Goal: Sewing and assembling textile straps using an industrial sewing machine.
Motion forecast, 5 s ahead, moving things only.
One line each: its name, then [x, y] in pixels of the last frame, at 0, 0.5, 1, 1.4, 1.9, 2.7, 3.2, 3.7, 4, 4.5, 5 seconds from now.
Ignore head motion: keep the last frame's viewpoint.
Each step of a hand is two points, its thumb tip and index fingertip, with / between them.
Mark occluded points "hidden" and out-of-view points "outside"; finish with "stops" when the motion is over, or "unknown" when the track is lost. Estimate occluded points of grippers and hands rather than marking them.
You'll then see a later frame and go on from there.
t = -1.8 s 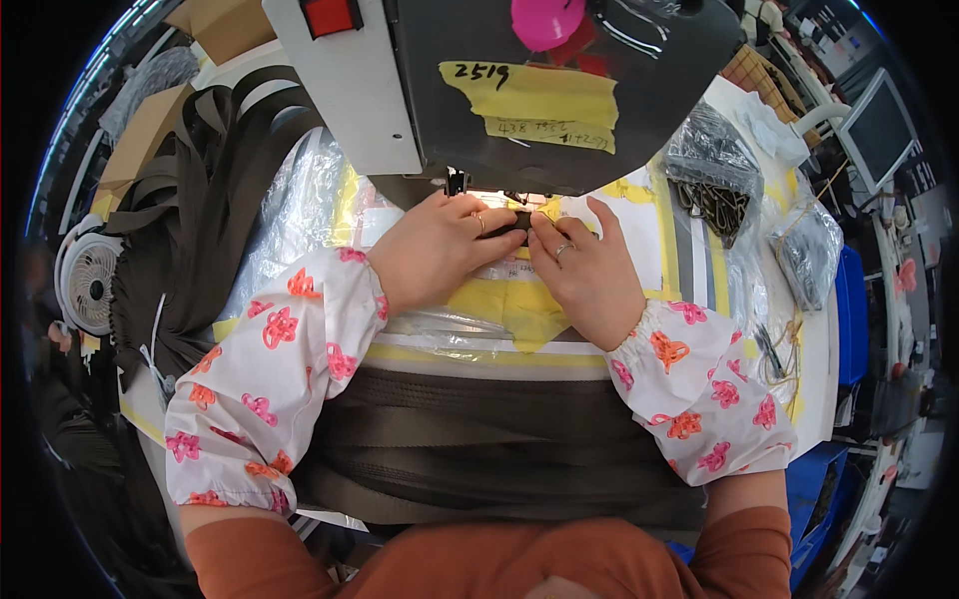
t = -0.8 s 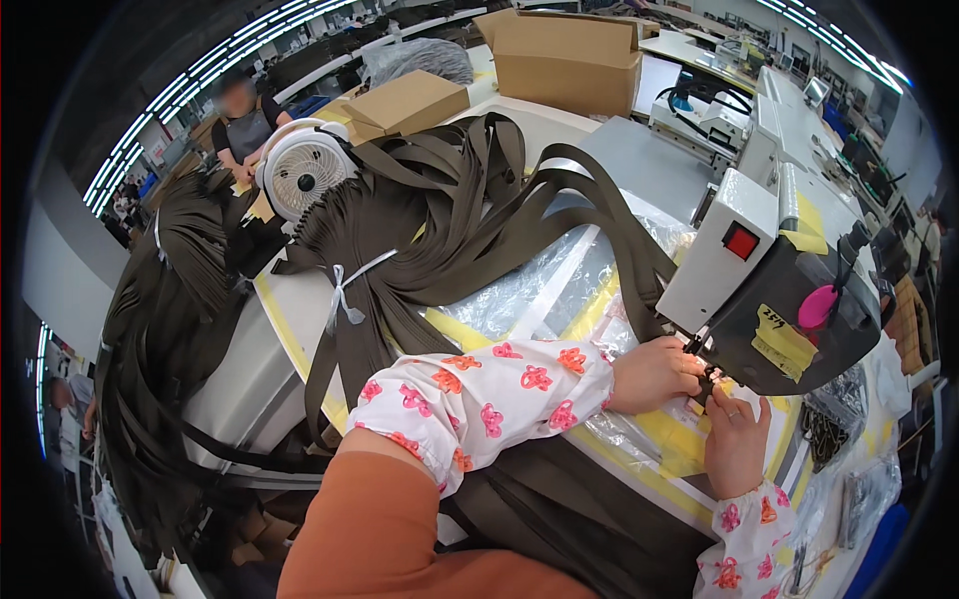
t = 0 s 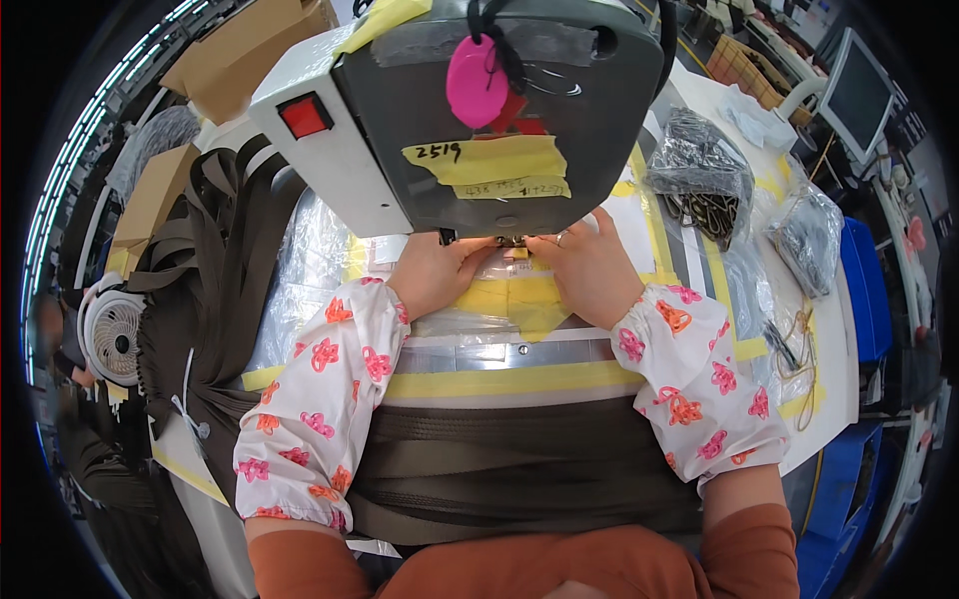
olive webbing strap with metal snap hook: [286, 183] [407, 249] [397, 242] [397, 234] [321, 167] [386, 245] [338, 158] [381, 233] stops
left hand: [487, 252]/[494, 242] [483, 277]/[500, 263] [488, 294]/[497, 282] [481, 266]/[492, 259] [477, 245]/[489, 230] [339, 226]/[340, 216] [326, 164]/[325, 141] [369, 264]/[372, 235] [365, 262]/[368, 234] [368, 259]/[370, 230] [416, 217]/[414, 195]
right hand: [559, 263]/[537, 241] [546, 282]/[534, 267] [549, 288]/[536, 275] [552, 271]/[533, 256] [550, 259]/[534, 246] [463, 308]/[457, 297] [399, 309]/[367, 287] outside outside outside outside

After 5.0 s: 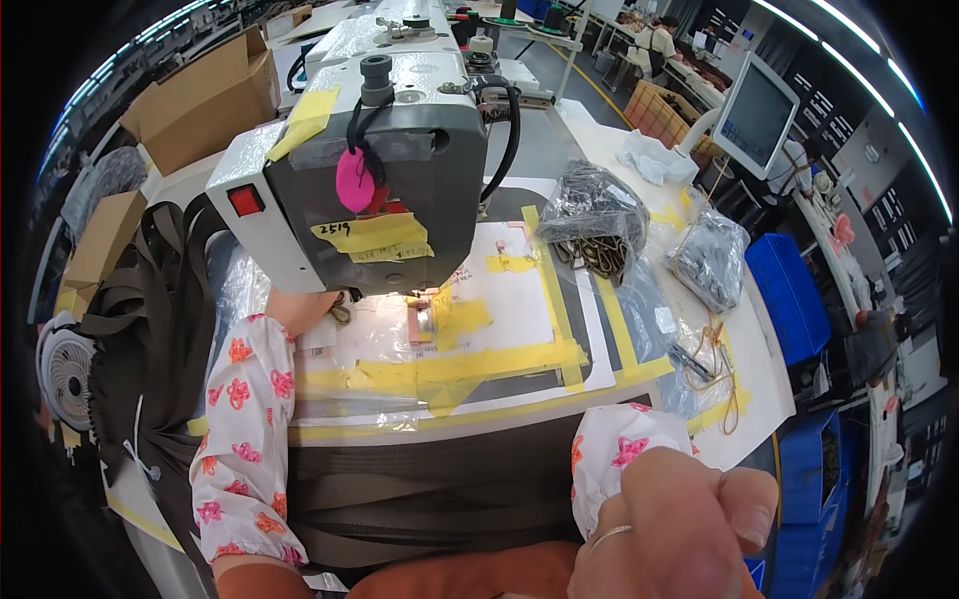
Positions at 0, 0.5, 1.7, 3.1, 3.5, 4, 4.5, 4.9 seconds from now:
olive webbing strap: hidden hidden [350, 375] [272, 355] [265, 358] [278, 362] [292, 361] [296, 377]
metal snap hook: hidden hidden hidden [577, 248] [447, 345] [435, 349] [449, 378] [457, 387]
left hand: [335, 279]/[334, 259] [289, 297]/[290, 280] [263, 361]/[252, 373] [418, 378]/[404, 382] [404, 343]/[394, 347] [419, 365]/[407, 356] [418, 352]/[419, 341] [416, 380]/[423, 350]
right hand: outside outside [467, 411]/[487, 394] [580, 234]/[586, 230] [450, 341]/[445, 340] [427, 361]/[438, 348] [444, 345]/[438, 372] [438, 346]/[434, 374]

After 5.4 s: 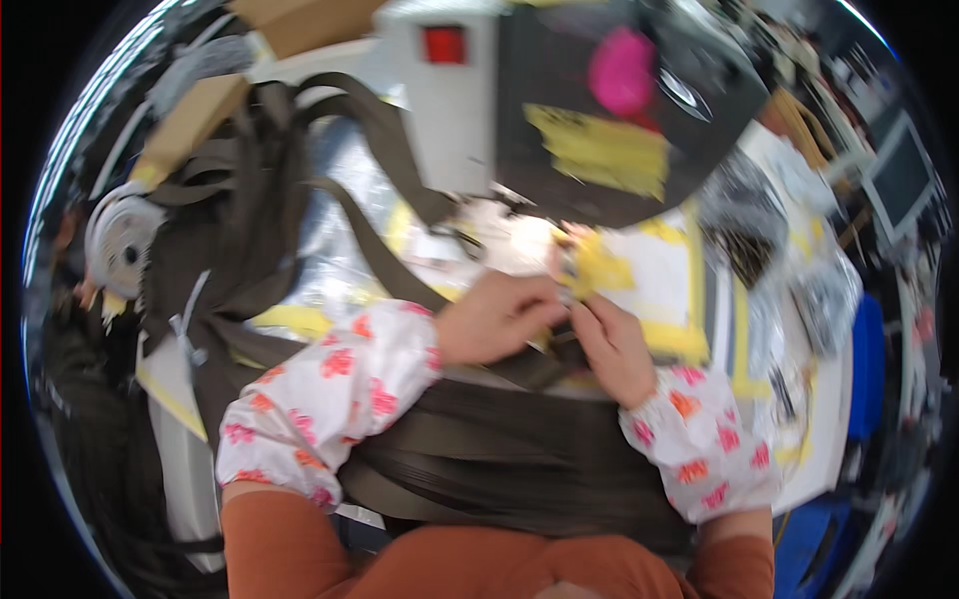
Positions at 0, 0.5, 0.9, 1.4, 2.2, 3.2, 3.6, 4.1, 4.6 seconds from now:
olive webbing strap: [393, 273] [473, 314] [395, 263] [397, 259] [396, 264] [477, 250] [455, 220] [464, 231] [453, 230]
metal snap hook: [566, 341] [591, 333] [577, 342] [570, 327] [565, 345] [617, 351] [608, 287] [618, 258] [587, 256]
left hand: [557, 315]/[552, 313] [446, 581]/[438, 568] [560, 303]/[546, 290] [561, 312]/[550, 308] [556, 324]/[546, 321] [560, 318]/[576, 290] [547, 277]/[554, 261] [552, 291]/[570, 262] [547, 285]/[566, 266]
right hand: [576, 306]/[575, 319] [591, 295]/[592, 321] [579, 307]/[583, 318] [572, 307]/[572, 328] [574, 319]/[573, 318] [597, 292]/[582, 310] [592, 277]/[597, 253] [597, 270]/[592, 243] [590, 282]/[598, 260]

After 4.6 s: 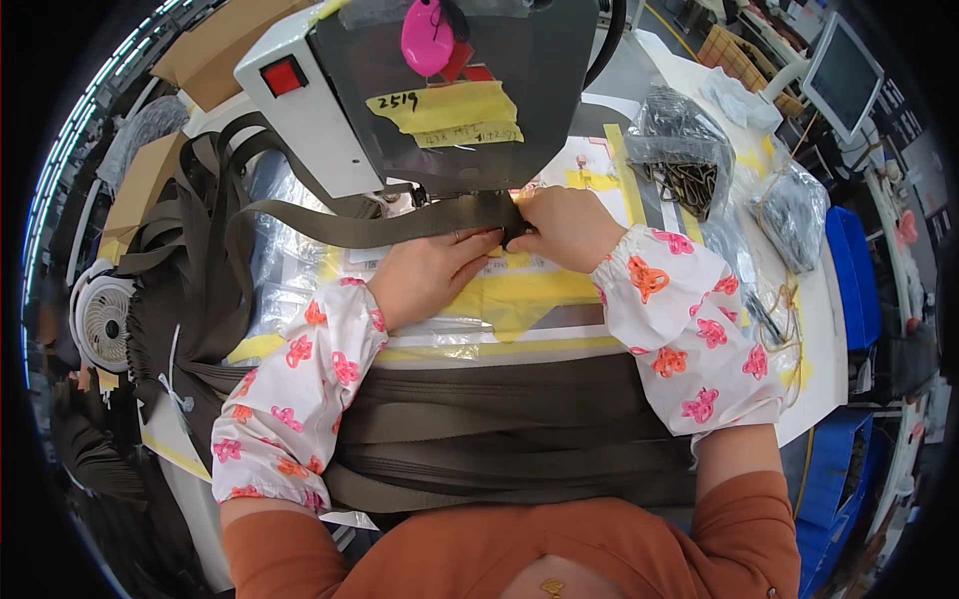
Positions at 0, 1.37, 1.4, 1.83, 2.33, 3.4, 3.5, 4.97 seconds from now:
olive webbing strap: [382, 231] [342, 225] [342, 224] [335, 222] [336, 222] [328, 212] [329, 215] [338, 212]
left hand: [481, 261]/[495, 239] [466, 250]/[488, 234] [467, 250]/[487, 235] [463, 241]/[478, 228] [469, 250]/[488, 236] [458, 244]/[471, 232] [454, 244]/[468, 232] [468, 240]/[481, 230]
right hand: [528, 249]/[532, 226] [528, 250]/[509, 231] [527, 250]/[508, 233] [530, 253]/[513, 235] [529, 250]/[517, 233] [514, 260]/[501, 242] [508, 257]/[495, 239] [541, 250]/[515, 225]

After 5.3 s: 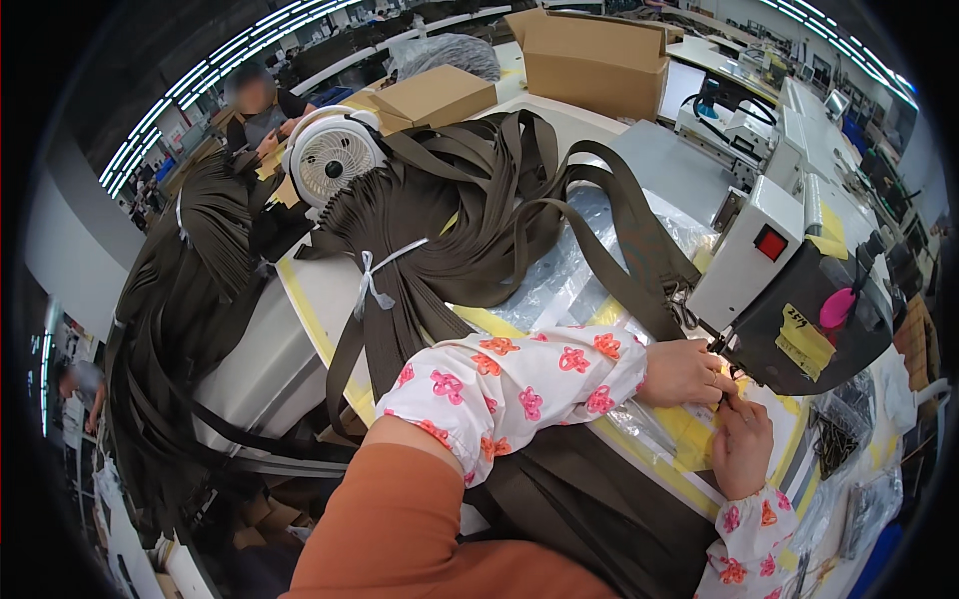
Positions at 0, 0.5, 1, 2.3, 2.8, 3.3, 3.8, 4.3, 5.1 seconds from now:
olive webbing strap: [629, 295] [620, 287] [621, 278] [656, 317] [652, 287] [668, 299] stops
metal snap hook: hidden [719, 393] [717, 384] hidden hidden [673, 351] stops
olive webbing strap: hidden hidden hidden hidden hidden [594, 449] [638, 402] [614, 329] [614, 331]
left hand: [692, 400]/[700, 398] [692, 395]/[698, 398] [692, 382]/[702, 386] [585, 224]/[583, 215] [631, 274]/[644, 237] [636, 394]/[655, 368] [595, 334]/[573, 331] [669, 451]/[659, 437] [685, 437]/[676, 426]
right hand: [728, 431]/[726, 407] [723, 433]/[724, 408] [724, 422]/[723, 400] [702, 416]/[707, 410] [632, 371]/[635, 343] [624, 483]/[635, 475] [670, 471]/[683, 473] [672, 462]/[665, 471] [811, 420]/[816, 408]

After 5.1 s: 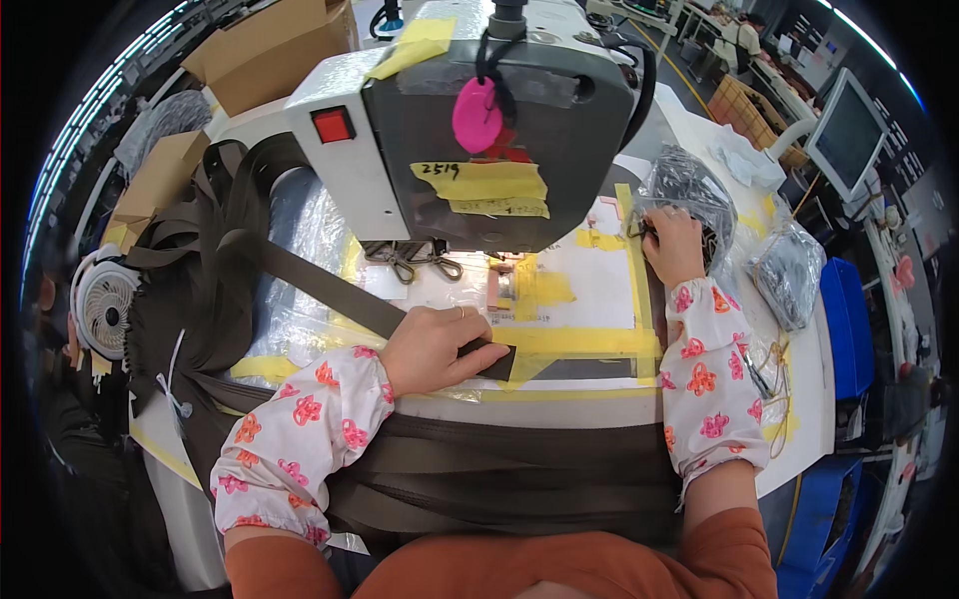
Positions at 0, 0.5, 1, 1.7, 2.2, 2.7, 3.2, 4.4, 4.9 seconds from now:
olive webbing strap: [348, 299] [331, 274] [363, 292] [365, 298] [364, 299] [347, 305] [347, 322] [349, 314] [351, 306]
metal snap hook: [644, 229] [527, 307] [536, 320] [533, 326] [540, 349] [530, 351] [527, 357] [531, 362] [545, 361]
left hand: [494, 345]/[479, 340] [469, 319]/[445, 310] [502, 325]/[486, 332] [506, 327]/[502, 309] [506, 312]/[506, 302] [490, 323]/[497, 305] [492, 319]/[489, 312] [507, 329]/[500, 327] [508, 303]/[493, 303]
right hand: [650, 235]/[647, 221] [543, 311]/[540, 306] [520, 318]/[530, 310] [517, 306]/[527, 304] [526, 309]/[510, 329] [516, 309]/[506, 335] [515, 305]/[509, 331] [518, 316]/[518, 326] [525, 295]/[522, 316]

